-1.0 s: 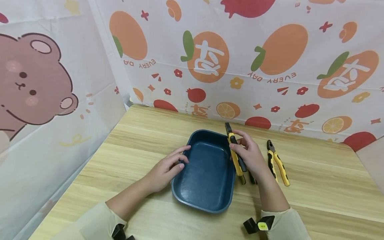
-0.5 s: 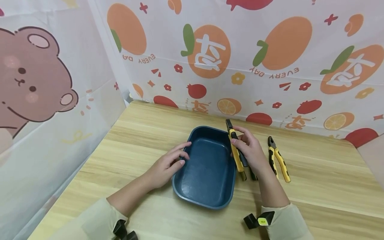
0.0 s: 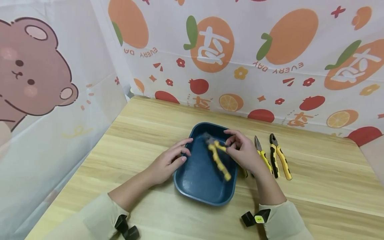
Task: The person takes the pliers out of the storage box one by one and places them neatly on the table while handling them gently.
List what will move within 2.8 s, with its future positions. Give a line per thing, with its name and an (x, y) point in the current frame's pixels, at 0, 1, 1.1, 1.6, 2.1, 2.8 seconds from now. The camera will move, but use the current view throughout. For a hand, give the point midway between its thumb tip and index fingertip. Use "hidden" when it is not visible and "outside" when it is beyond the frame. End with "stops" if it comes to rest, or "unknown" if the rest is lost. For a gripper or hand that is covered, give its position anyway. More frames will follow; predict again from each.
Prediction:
yellow and black combination pliers: (218, 152) (200, 163) (200, 163) (207, 158) (262, 127) (299, 153)
left hand: (178, 157) (181, 154) (181, 154) (181, 154) (181, 154) (185, 147)
right hand: (217, 139) (199, 150) (188, 159) (185, 169) (244, 125) (284, 147)

